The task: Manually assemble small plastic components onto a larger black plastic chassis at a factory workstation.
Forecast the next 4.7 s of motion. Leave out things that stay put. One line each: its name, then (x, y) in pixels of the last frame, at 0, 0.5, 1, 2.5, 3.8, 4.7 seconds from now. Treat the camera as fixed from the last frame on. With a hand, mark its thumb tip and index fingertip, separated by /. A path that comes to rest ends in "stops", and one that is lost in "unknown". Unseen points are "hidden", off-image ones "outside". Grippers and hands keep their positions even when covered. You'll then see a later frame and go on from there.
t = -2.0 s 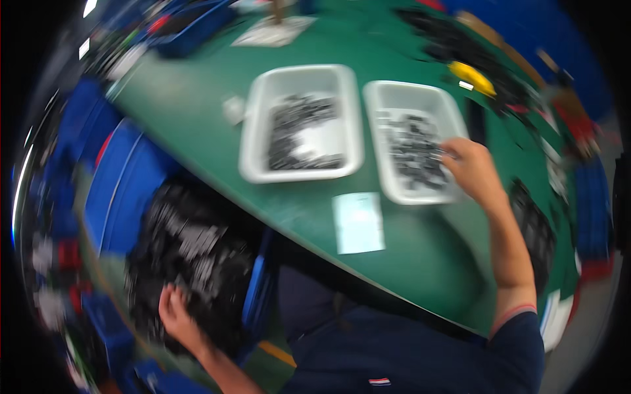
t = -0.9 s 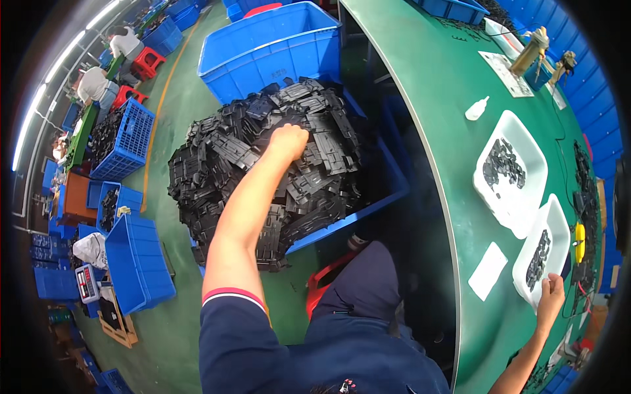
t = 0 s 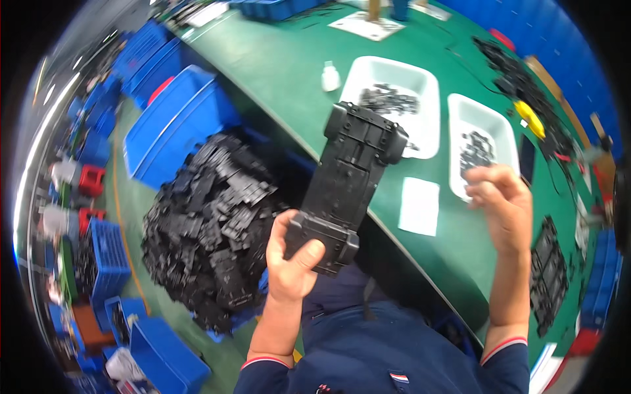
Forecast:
black plastic chassis: (346, 185) (441, 228) (428, 235) (379, 234) (382, 233) (375, 218)
small black plastic tab: hidden hidden hidden (435, 207) (435, 200) (437, 256)
left hand: (317, 244)/(301, 212) (379, 263)/(398, 237) (416, 282)/(424, 247) (398, 244)/(398, 229) (401, 242)/(401, 227) (401, 228)/(401, 210)
right hand: (485, 184)/(481, 178) (494, 196)/(493, 186) (469, 188)/(465, 180) (440, 210)/(440, 202) (442, 205)/(441, 195) (440, 265)/(439, 258)

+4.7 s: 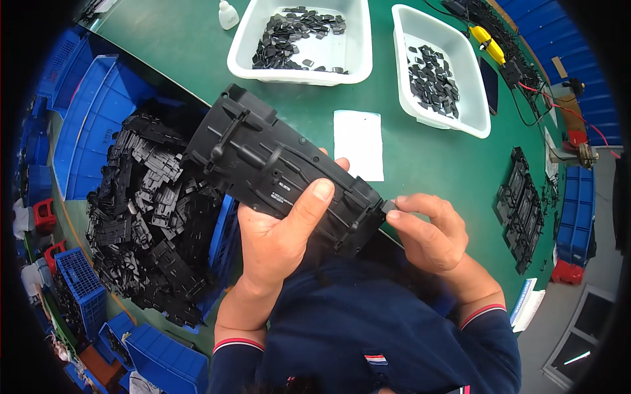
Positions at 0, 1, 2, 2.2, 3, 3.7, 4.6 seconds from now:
black plastic chassis: (286, 175) (289, 173) (291, 176) (299, 180) (314, 185) (311, 183) (305, 163)
small black plastic tab: hidden hidden hidden (426, 97) (377, 135) (379, 143) (366, 244)
left hand: (327, 183)/(323, 155) (342, 196)/(341, 163) (313, 182)/(308, 160) (322, 183)/(318, 163) (337, 187)/(339, 173) (337, 184)/(337, 167) (354, 176)/(355, 155)
right hand: (394, 215)/(392, 211) (398, 219)/(393, 209) (432, 98)/(432, 93) (430, 95)/(432, 89) (385, 136)/(381, 130) (394, 152)/(387, 141) (373, 250)/(370, 248)

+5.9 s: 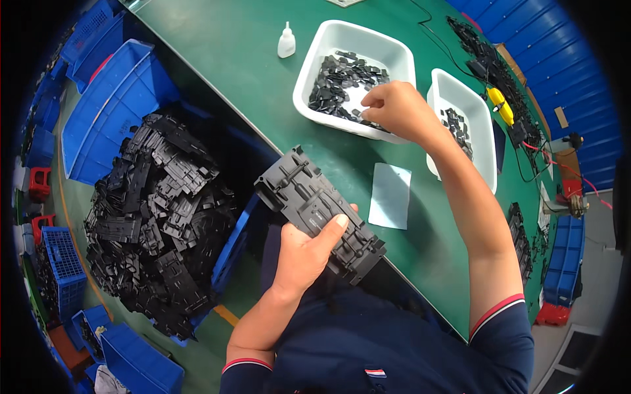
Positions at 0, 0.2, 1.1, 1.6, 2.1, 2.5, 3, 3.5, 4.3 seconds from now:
black plastic chassis: (319, 214) (314, 215) (353, 224) (350, 224) (358, 227) (367, 238) (379, 247) (373, 243) (321, 228)
small black plastic tab: hidden hidden (408, 179) (397, 182) (405, 195) (407, 228) (415, 237) (410, 231) hidden
left hand: (342, 217)/(347, 208) (341, 219)/(344, 209) (377, 232)/(374, 214) (373, 230)/(373, 216) (382, 238)/(383, 224) (398, 262)/(401, 237) (403, 265)/(409, 248) (398, 263)/(404, 243) (347, 239)/(354, 225)
right hand: (368, 114)/(370, 104) (361, 113)/(361, 106) (415, 185)/(411, 176) (404, 182)/(401, 177) (418, 200)/(416, 191) (412, 239)/(416, 232) (418, 248)/(425, 242) (414, 245)/(416, 234) (350, 103)/(349, 96)

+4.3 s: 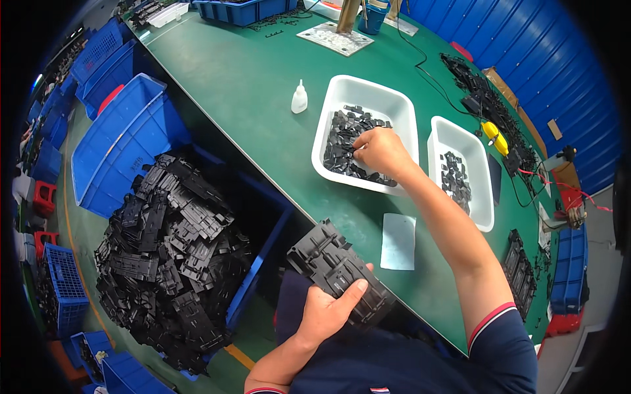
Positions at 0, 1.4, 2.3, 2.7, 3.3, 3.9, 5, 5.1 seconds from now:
black plastic chassis: (338, 273) (367, 273) (384, 273) (390, 281) (394, 281) (394, 287) (522, 281) (520, 282)
small black plastic tab: hidden hidden (405, 257) (415, 266) (417, 266) (414, 271) hidden hidden
small black plastic tab: hidden (404, 221) (407, 288) (398, 308) (394, 309) (390, 307) hidden hidden
left hand: (362, 282)/(367, 269) (383, 275)/(384, 265) (407, 296)/(407, 283) (400, 310)/(401, 306) (397, 312)/(399, 308) (396, 308)/(399, 302) (407, 303)/(403, 285) (393, 301)/(389, 281)
right hand: (358, 155)/(357, 148) (412, 224)/(409, 216) (414, 292)/(414, 294) (403, 309)/(406, 312) (400, 312)/(403, 312) (403, 317)/(412, 309) (523, 282)/(537, 281) (522, 282)/(536, 282)

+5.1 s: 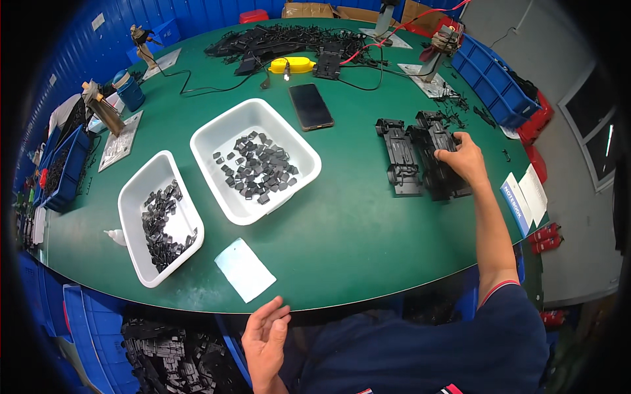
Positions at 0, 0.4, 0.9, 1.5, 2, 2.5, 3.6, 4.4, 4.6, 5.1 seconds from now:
black plastic chassis: (440, 153) (417, 161) hidden hidden hidden hidden (426, 168) stops
black plastic chassis: hidden hidden (149, 390) (150, 368) (142, 376) (178, 362) (211, 321) (231, 333) (221, 323) (218, 322)
small black plastic tab: hidden hidden hidden hidden (316, 119) (268, 190) hidden hidden hidden (255, 255)
left hand: (281, 320)/(273, 301) (238, 345)/(231, 328) outside (159, 368)/(154, 377) (149, 382)/(146, 385) (186, 366)/(175, 353) (240, 331)/(225, 313) (230, 327)/(217, 319) (213, 344)/(175, 347) (233, 323)/(232, 308)
right hand: (439, 154)/(457, 135) (400, 140)/(407, 125) (289, 160)/(288, 158) (306, 126)/(303, 129) (315, 116)/(311, 114) (273, 184)/(264, 179) (256, 270)/(254, 265) (262, 319)/(257, 314) (261, 310)/(255, 305) (258, 260)/(247, 250)

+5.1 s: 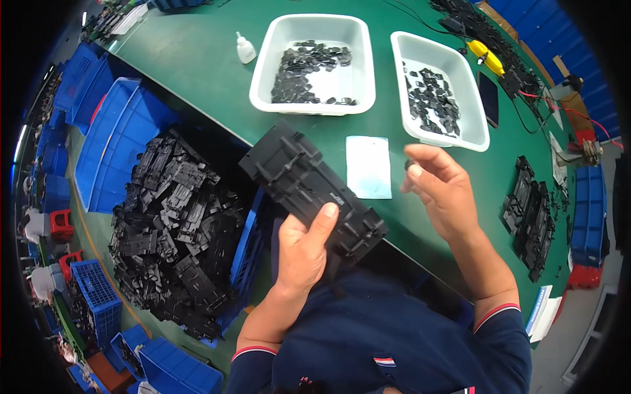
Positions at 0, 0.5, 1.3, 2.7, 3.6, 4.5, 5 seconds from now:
black plastic chassis: (313, 194) (324, 197) (330, 198) (330, 198) (367, 232) (303, 213) (323, 215)
small black plastic tab: (409, 164) (399, 161) (379, 152) (391, 187) (410, 176) (389, 163) (381, 159)
left hand: (328, 206)/(336, 191) (340, 210)/(347, 196) (344, 210)/(350, 195) (349, 219)/(356, 200) (367, 261)/(370, 257) (329, 214)/(315, 180) (340, 215)/(343, 200)
right hand: (411, 171)/(403, 155) (405, 163)/(398, 156) (387, 153)/(384, 145) (398, 197)/(397, 190) (414, 180)/(416, 177) (384, 156)/(385, 150) (388, 159)/(386, 154)

